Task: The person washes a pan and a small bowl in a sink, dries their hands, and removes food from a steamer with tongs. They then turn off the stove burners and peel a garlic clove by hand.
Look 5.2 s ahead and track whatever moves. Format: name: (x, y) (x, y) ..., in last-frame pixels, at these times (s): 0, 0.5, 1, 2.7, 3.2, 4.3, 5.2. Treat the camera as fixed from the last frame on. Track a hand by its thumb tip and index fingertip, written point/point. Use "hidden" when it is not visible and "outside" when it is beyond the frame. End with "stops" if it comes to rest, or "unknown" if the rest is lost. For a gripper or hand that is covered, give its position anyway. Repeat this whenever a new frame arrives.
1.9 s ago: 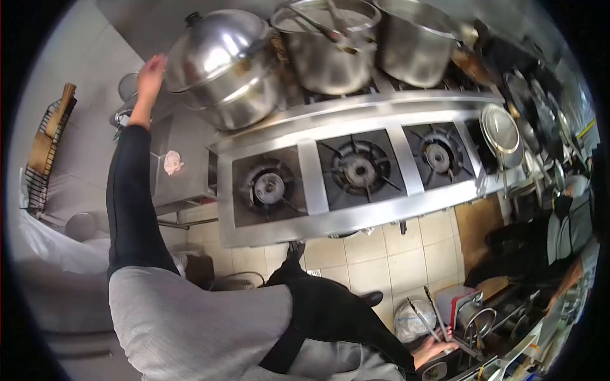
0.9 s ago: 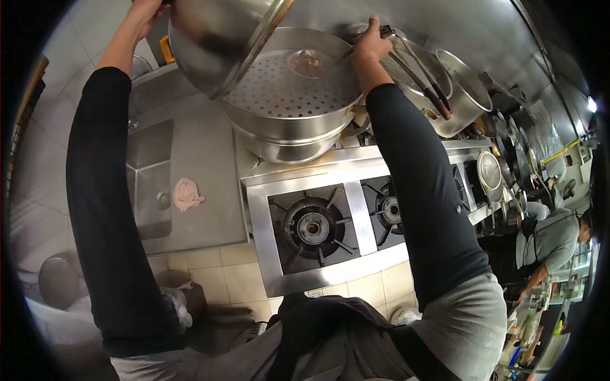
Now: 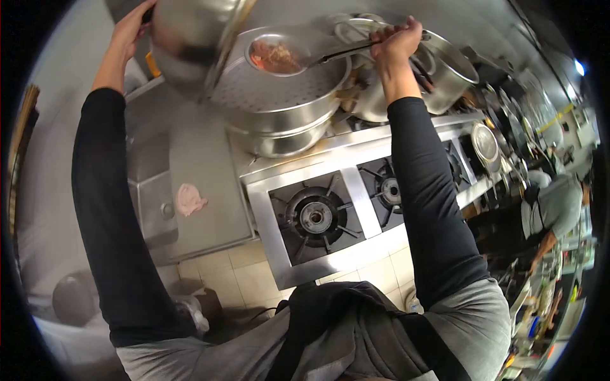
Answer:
domed steel steamer lid: (196, 43) (318, 57) hidden (300, 48) stops
long metal tongs: (349, 50) (514, 285) hidden hidden hidden hidden hidden
small steel bowl of food: (277, 54) (498, 250) hidden hidden hidden hidden hidden
left hand: (148, 2)/(155, 1) outside/(312, 3) unknown
right hand: (412, 23)/(397, 24) (552, 276)/(538, 284) unknown

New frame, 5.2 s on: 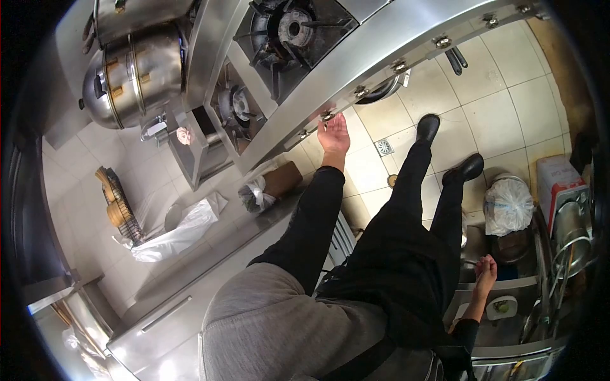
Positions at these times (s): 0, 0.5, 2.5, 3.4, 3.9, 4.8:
white hand towel: hidden hidden hidden (397, 309) (391, 288) (404, 302)
left hand: (321, 117)/(328, 114) (322, 117)/(329, 115) (375, 184)/(378, 162) (462, 221)/(482, 213) (437, 316)/(447, 303) (383, 338)/(384, 337)
right hand: (489, 258)/(488, 256) (490, 258)/(488, 257) (490, 264)/(497, 257) (412, 288)/(416, 287) (390, 305)/(393, 297) (410, 316)/(412, 308)

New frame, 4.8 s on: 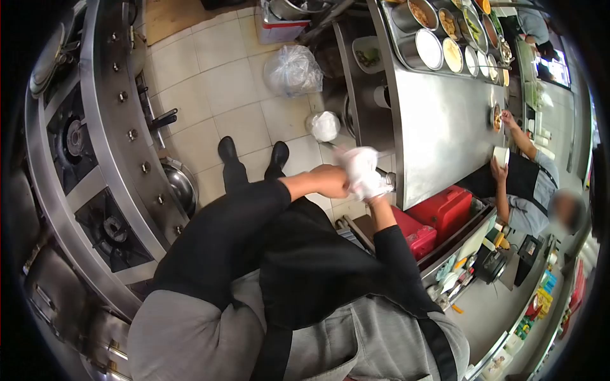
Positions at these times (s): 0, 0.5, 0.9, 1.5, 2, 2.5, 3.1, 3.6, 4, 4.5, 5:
white hand towel: (362, 171) (342, 165) (342, 165) (342, 165) (342, 165) hidden hidden hidden hidden hidden hidden
small mottled garlic clove: hidden hidden hidden (345, 56) (421, 130) (262, 312) (228, 375) outside outside outside hidden
left hand: (352, 189)/(360, 188) (221, 177)/(219, 171) (207, 193)/(205, 189) (215, 168)/(215, 161) (212, 196)/(207, 183) (275, 341)/(252, 346) (232, 377)/(229, 376) outside outside outside (284, 364)/(283, 362)
right hand: (349, 161)/(346, 161) (360, 62)/(363, 61) (367, 59)/(374, 59) (351, 58)/(352, 56) (419, 132)/(426, 124) (271, 309)/(258, 309) (226, 374)/(223, 373) outside outside (293, 380)/(294, 380) outside/(257, 380)

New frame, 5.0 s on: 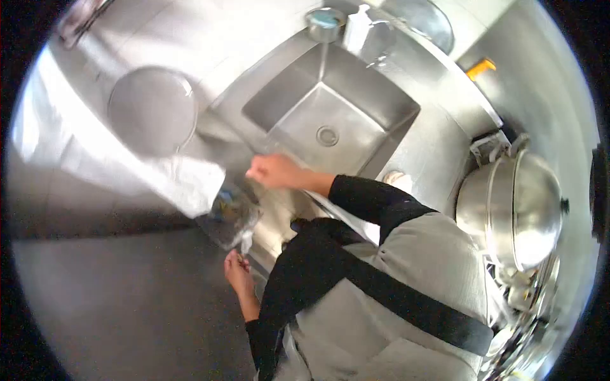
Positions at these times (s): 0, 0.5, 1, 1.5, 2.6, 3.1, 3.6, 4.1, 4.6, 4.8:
small mottled garlic clove: hidden hidden hidden (299, 116) (182, 245) stops
left hand: (232, 252)/(234, 250) (302, 98)/(301, 96) (368, 40)/(368, 42) (306, 122)/(307, 115) (184, 247)/(174, 244) (187, 250)/(179, 245) (184, 250)/(179, 243) stops
right hand: (254, 171)/(258, 168) (351, 51)/(350, 52) (372, 107)/(370, 111) (324, 122)/(321, 115) (181, 238)/(183, 236) (181, 245)/(184, 243) stops

